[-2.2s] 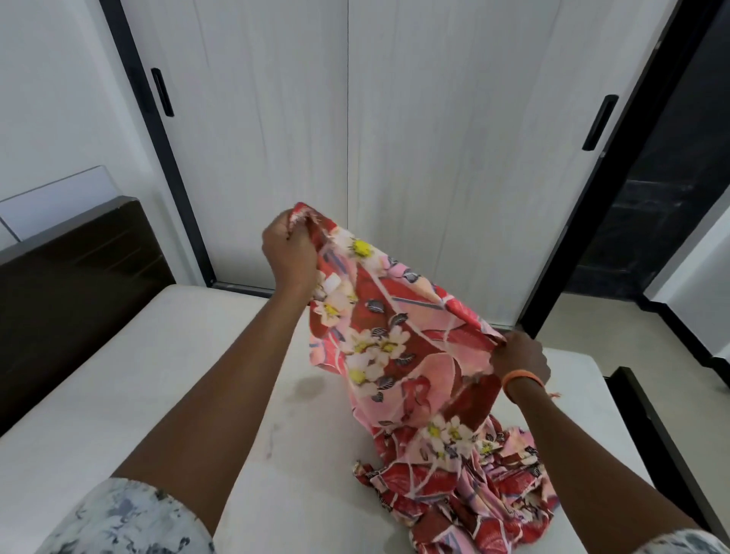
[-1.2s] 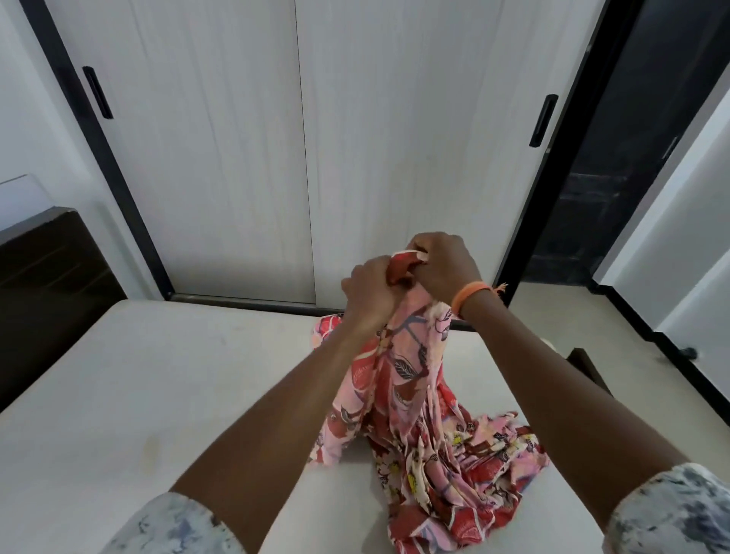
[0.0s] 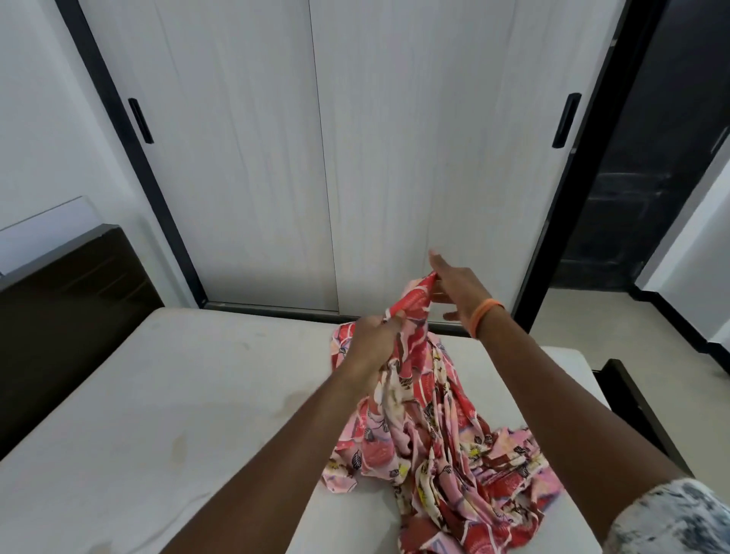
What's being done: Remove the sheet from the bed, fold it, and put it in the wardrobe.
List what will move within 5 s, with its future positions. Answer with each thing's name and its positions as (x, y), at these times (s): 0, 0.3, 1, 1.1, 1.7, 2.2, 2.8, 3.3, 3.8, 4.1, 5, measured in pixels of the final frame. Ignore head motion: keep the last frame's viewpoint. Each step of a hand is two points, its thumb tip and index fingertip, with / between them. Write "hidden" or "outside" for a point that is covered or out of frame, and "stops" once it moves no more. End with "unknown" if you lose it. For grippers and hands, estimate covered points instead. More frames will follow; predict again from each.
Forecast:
pink and red floral bedsheet: (431, 434) (426, 443) (487, 437) (480, 440) (352, 444) (316, 418) (349, 403) (357, 422) (347, 435) (340, 419) (339, 415)
left hand: (405, 313)/(408, 326) (383, 281)/(387, 283) (434, 294)/(439, 279) (422, 296)/(437, 298) (309, 273)/(297, 277) (242, 287)/(241, 284) (234, 296)/(232, 309) (237, 268)/(212, 281) (333, 344)/(325, 328) (301, 283)/(312, 284) (299, 247)/(297, 270)
right hand: (423, 258)/(420, 281) (403, 342)/(407, 332) (444, 288)/(442, 300) (436, 290)/(438, 302) (340, 388)/(340, 385) (332, 340)/(341, 342) (369, 292)/(379, 293) (392, 379)/(395, 389) (325, 321)/(326, 323) (347, 346)/(339, 345) (352, 371)/(353, 373)

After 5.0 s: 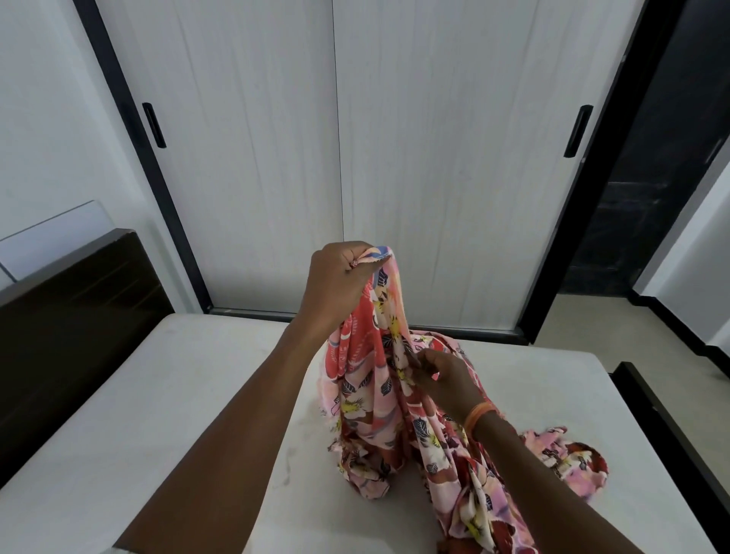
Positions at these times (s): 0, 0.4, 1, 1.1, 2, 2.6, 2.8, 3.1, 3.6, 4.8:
pink and red floral bedsheet: (416, 417) (401, 407) (432, 423) (429, 423) (436, 422) (422, 406) (420, 408) (458, 412) (443, 400) (435, 409)
left hand: (381, 250)/(381, 272) (351, 236)/(348, 266) (403, 287)/(421, 280) (408, 281)/(424, 276) (427, 335)/(409, 278) (362, 259)/(393, 255) (356, 264)/(367, 253) (436, 307)/(439, 288) (388, 264)/(416, 259) (404, 282)/(400, 291)
right hand: (412, 373)/(413, 376) (424, 396)/(424, 407) (407, 293)/(425, 289) (413, 310)/(431, 318) (434, 293)/(433, 309) (437, 371)/(449, 381) (450, 372)/(449, 382) (415, 275)/(434, 302) (452, 350)/(452, 355) (438, 315)/(437, 323)

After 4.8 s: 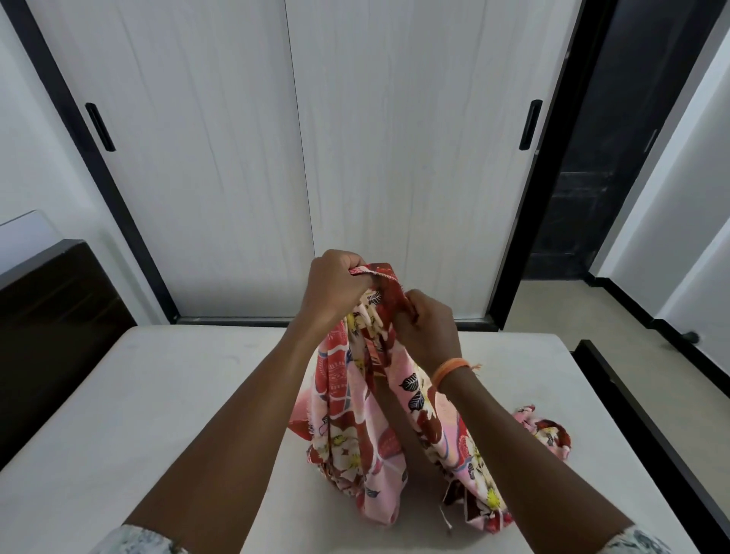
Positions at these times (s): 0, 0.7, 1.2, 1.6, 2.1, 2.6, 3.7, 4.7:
pink and red floral bedsheet: (405, 400) (399, 397) (399, 402) (394, 407) (391, 401) (414, 410) (406, 399) (403, 421)
left hand: (368, 278)/(365, 287) (355, 247)/(342, 272) (359, 241)/(347, 271) (360, 237)/(350, 267) (323, 283)/(316, 293) (399, 310)/(401, 318) (416, 315)/(402, 284) (412, 277)/(414, 282)
right hand: (404, 308)/(403, 316) (435, 366)/(428, 378) (424, 359)/(418, 362) (383, 357)/(406, 349) (430, 313)/(423, 323) (408, 341)/(409, 325) (410, 299)/(397, 319) (426, 328)/(430, 325)

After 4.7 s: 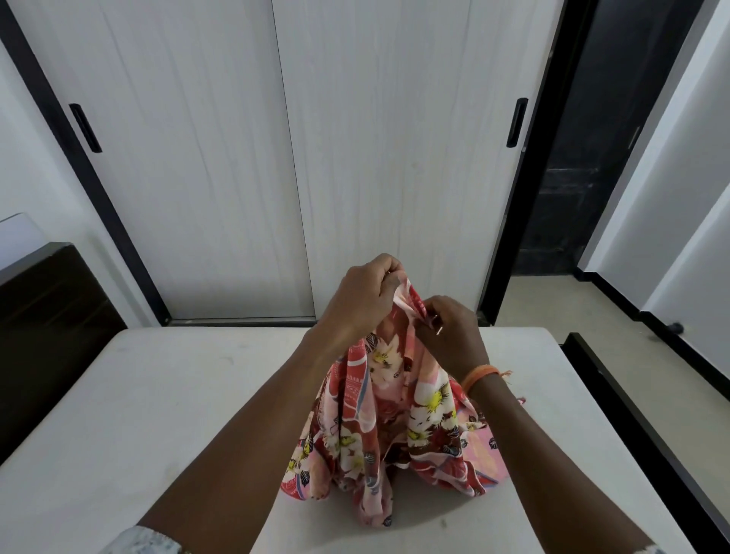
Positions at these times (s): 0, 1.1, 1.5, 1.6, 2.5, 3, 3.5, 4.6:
pink and red floral bedsheet: (394, 411) (422, 414) (414, 428) (408, 434) (403, 421) (398, 409) (399, 412) (389, 444)
left hand: (399, 271)/(402, 275) (457, 362)/(426, 299) (425, 304)/(428, 312) (426, 298)/(422, 317) (405, 287)/(401, 306) (372, 262)/(361, 289) (346, 268)/(344, 293) (392, 337)/(391, 315)
right hand: (415, 321)/(419, 318) (436, 283)/(425, 302) (454, 292)/(458, 288) (431, 303)/(442, 298) (439, 300)/(447, 297) (465, 344)/(465, 350) (445, 363)/(445, 357) (388, 347)/(392, 327)

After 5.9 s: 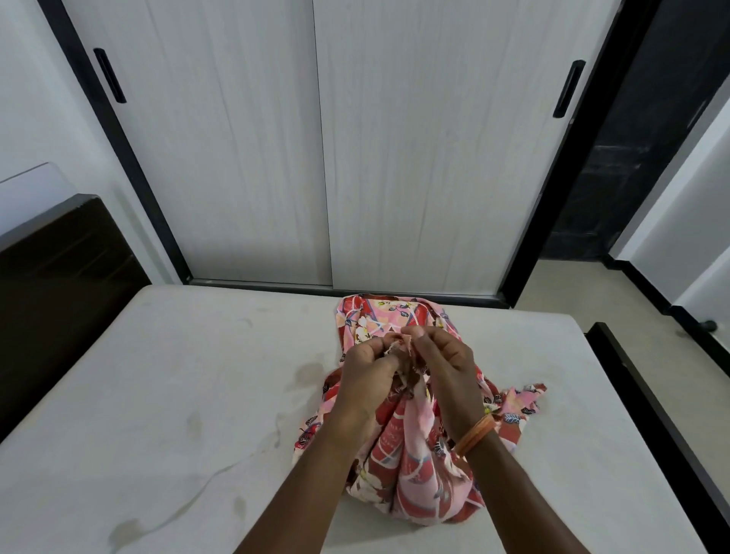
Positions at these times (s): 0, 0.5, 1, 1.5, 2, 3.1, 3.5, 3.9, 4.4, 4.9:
pink and red floral bedsheet: (405, 423) (411, 422) (406, 427) (412, 432) (424, 423) (451, 406) (458, 379) (461, 363) (487, 359) (453, 361)
left hand: (403, 344)/(414, 342) (402, 349)/(406, 346) (397, 348)/(410, 346) (386, 317)/(431, 340) (440, 352)/(441, 350) (448, 323)/(428, 345) (454, 266)/(460, 275) (453, 232)/(442, 246) (430, 256)/(422, 270) (450, 254)/(449, 257)
right hand: (417, 331)/(402, 331) (439, 335)/(443, 299) (413, 368)/(414, 332) (425, 364)/(433, 331) (480, 329)/(469, 308) (568, 299)/(556, 290) (646, 286)/(631, 275) (606, 246)/(588, 256) (720, 172)/(687, 163) (675, 231)/(648, 214)

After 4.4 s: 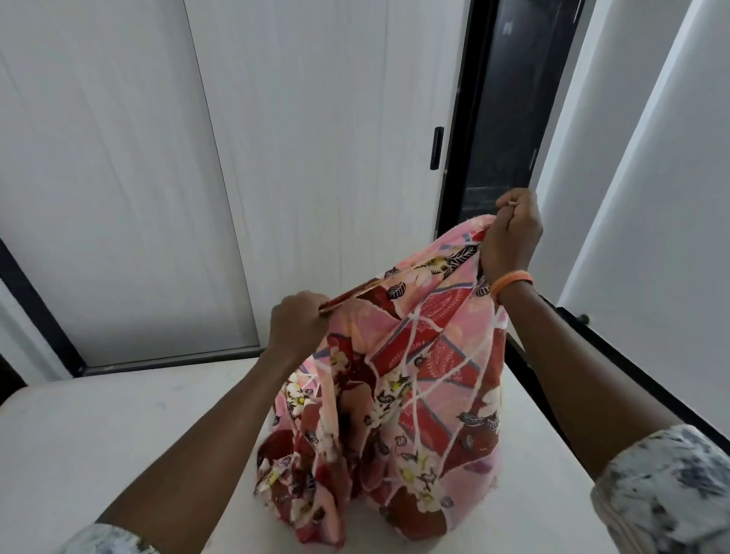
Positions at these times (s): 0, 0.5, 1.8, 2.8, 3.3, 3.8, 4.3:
pink and red floral bedsheet: (394, 388) (367, 397) (368, 389) (343, 419) (344, 421) (355, 424) (355, 417)
left hand: (331, 303)/(327, 318) (345, 299)/(345, 302) (321, 296)/(324, 315) (309, 341)/(326, 308) (282, 301)/(293, 303) (321, 321)/(318, 318) (325, 327)/(330, 325)
right hand: (517, 213)/(498, 208) (510, 255)/(490, 245) (507, 242)/(498, 239) (369, 307)/(374, 311) (362, 287)/(381, 302) (367, 283)/(382, 298) (361, 277)/(378, 294)

